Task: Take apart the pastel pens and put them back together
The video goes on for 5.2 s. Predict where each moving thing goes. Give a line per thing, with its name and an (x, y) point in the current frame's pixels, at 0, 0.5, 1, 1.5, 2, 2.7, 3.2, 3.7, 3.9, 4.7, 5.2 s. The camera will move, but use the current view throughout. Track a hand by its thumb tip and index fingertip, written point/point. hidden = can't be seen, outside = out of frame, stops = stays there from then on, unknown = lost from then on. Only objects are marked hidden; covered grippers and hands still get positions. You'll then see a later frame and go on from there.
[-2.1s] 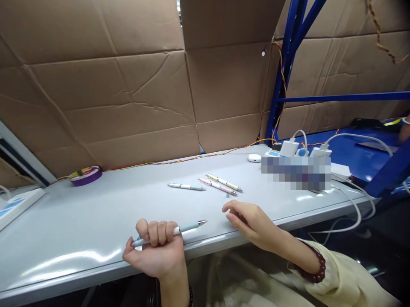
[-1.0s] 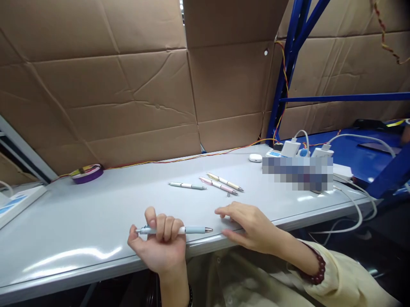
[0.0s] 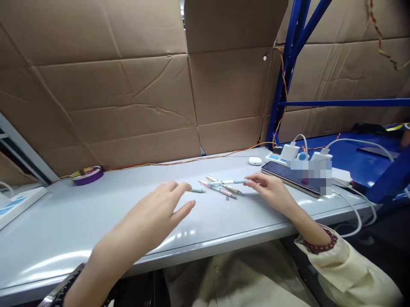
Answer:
pastel blue pen: (228, 182) (219, 186) (215, 186) stops
pastel green pen: (195, 191) (189, 191) (190, 212) (194, 211) (198, 213) (203, 217) (203, 217) (203, 217) (206, 220) (200, 216) (193, 223)
silver cone pen tip: (227, 198) (227, 198) (226, 199) (227, 202) (221, 207) (225, 211) (225, 212) (227, 209) (226, 217) (226, 211) (212, 199)
left hand: (181, 197)/(178, 190) (186, 190)/(186, 192) (186, 212)/(186, 219) (191, 215)/(193, 220) (194, 218)/(196, 221) (195, 220)/(200, 223) (195, 219)/(200, 221) (197, 221)/(202, 220) (200, 223)/(204, 223) (197, 219)/(199, 218) (178, 220)/(173, 215)
right hand: (248, 181)/(244, 179) (236, 191)/(236, 193) (229, 198)/(223, 198) (231, 200)/(229, 200) (225, 210)/(223, 210) (224, 208)/(227, 221) (225, 207)/(230, 224) (225, 213)/(223, 214) (226, 212)/(227, 217) (222, 216)/(229, 222) (222, 218)/(225, 222)

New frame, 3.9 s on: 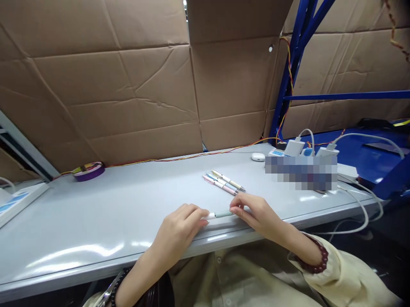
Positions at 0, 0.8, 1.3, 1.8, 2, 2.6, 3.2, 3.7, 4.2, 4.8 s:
pastel green pen: (211, 216) (204, 212) (198, 219) (197, 211) (198, 209) (201, 212) (207, 225) (208, 204) (209, 206) (207, 207)
silver cone pen tip: (232, 212) (230, 206) (217, 195) (202, 182) (198, 186) (204, 188) hidden hidden hidden hidden
left hand: (204, 219)/(208, 218) (202, 214)/(203, 214) (183, 216)/(179, 211) (215, 299)/(210, 240) (220, 263)/(211, 236) (208, 249)/(205, 249) (196, 224)/(200, 229) (157, 198)/(157, 200) (154, 202)/(154, 204) (156, 203)/(156, 206)
right hand: (232, 208)/(231, 212) (227, 211)/(234, 218) (227, 214)/(229, 218) (231, 204)/(225, 185) (232, 204)/(225, 185) (230, 206)/(222, 191) (228, 214)/(223, 213) (229, 209)/(224, 209) stops

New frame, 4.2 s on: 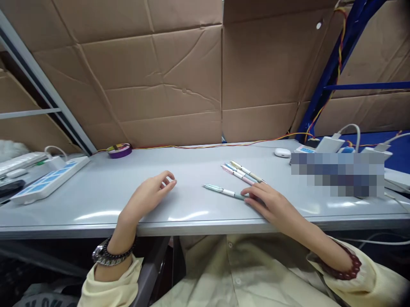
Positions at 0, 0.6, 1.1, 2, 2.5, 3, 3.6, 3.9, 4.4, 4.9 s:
pastel green pen: (225, 192) (224, 193) (224, 194) (224, 193) (224, 193) (224, 194) (223, 194) (223, 193) (229, 179) (230, 188)
pastel pink pen: (238, 176) (238, 176) (238, 176) (238, 176) (238, 176) (238, 176) (238, 176) (238, 176) (238, 176) (232, 183)
left hand: (176, 180)/(175, 183) (177, 182)/(176, 185) (176, 183)/(176, 185) (177, 184)/(177, 185) (178, 185)/(177, 186) (178, 185)/(177, 186) (178, 186)/(178, 186) (178, 186)/(178, 187) (181, 187)/(180, 185) (228, 192)/(231, 180)
right hand: (247, 198)/(242, 197) (248, 197)/(242, 197) (248, 198)/(241, 198) (248, 198)/(241, 197) (248, 198)/(241, 197) (248, 197)/(241, 198) (247, 199)/(241, 197) (246, 198)/(240, 195) (246, 186)/(245, 174) (244, 190)/(235, 181)

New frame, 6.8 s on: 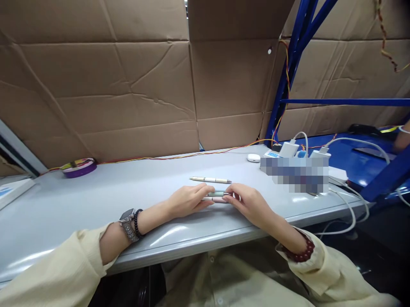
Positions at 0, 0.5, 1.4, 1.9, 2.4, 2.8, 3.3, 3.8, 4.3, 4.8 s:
pastel green pen: (213, 194) (214, 194) hidden hidden (209, 183) (180, 178) (165, 183) stops
pastel pink pen: (217, 200) (217, 200) (217, 200) (217, 200) (217, 200) (217, 200) (208, 200) (217, 204) stops
left hand: (211, 200)/(213, 193) (210, 197)/(212, 196) (208, 199)/(220, 195) (212, 204)/(221, 198) (205, 188)/(207, 185) (181, 173)/(180, 175) (207, 189)/(205, 187) (217, 206)/(212, 209) (217, 206)/(216, 204) (215, 204)/(214, 207)
right hand: (224, 195)/(228, 200) (222, 198)/(224, 193) (226, 193)/(231, 203) (231, 191)/(241, 206) (227, 194)/(232, 194) (225, 200)/(227, 202) (229, 196)/(233, 206) (223, 205)/(225, 204) (223, 203)/(223, 203) (222, 206)/(221, 201)

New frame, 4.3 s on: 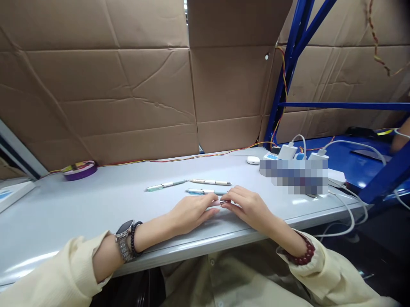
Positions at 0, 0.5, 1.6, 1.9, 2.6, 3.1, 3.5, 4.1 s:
pastel pink pen: (216, 203) (218, 203) (208, 199) (167, 197) hidden hidden (161, 192) (161, 192)
silver cone pen tip: (222, 202) (223, 202) (229, 194) (232, 196) stops
left hand: (218, 209)/(217, 207) (216, 206)/(214, 210) (212, 202)/(217, 202) (206, 194)/(209, 193) (181, 185)/(179, 187) (188, 186)/(189, 186) (203, 201)/(208, 194) (202, 198)/(205, 195)
right hand: (223, 205)/(223, 205) (222, 208)/(222, 204) (232, 196)/(227, 195) (238, 187)/(245, 202) (237, 192)/(247, 204) (237, 187)/(243, 192) (230, 199)/(227, 198) (237, 187)/(235, 189)

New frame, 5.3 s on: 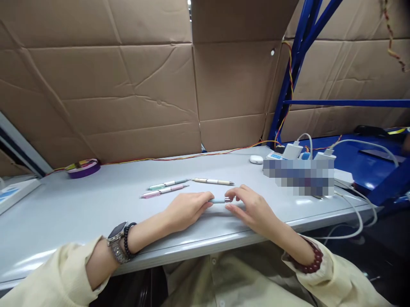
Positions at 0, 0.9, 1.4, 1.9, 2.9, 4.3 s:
pastel blue pen: (217, 200) (218, 199) (222, 200) (193, 191) hidden (178, 194)
pastel cream pen: (213, 181) (213, 181) (213, 181) (213, 181) (219, 182) (221, 205)
silver cone pen tip: (229, 200) (230, 199) (236, 195) (246, 197) (248, 195) hidden
left hand: (210, 204)/(212, 204) (209, 203)/(219, 198) (201, 201)/(220, 197) (191, 193)/(192, 193) (217, 181)/(213, 178) (219, 210)/(222, 201)
right hand: (227, 203)/(226, 202) (230, 201)/(227, 200) (239, 195)/(235, 195) (240, 195)/(235, 198) (241, 191)/(234, 184) (234, 203)/(240, 213)

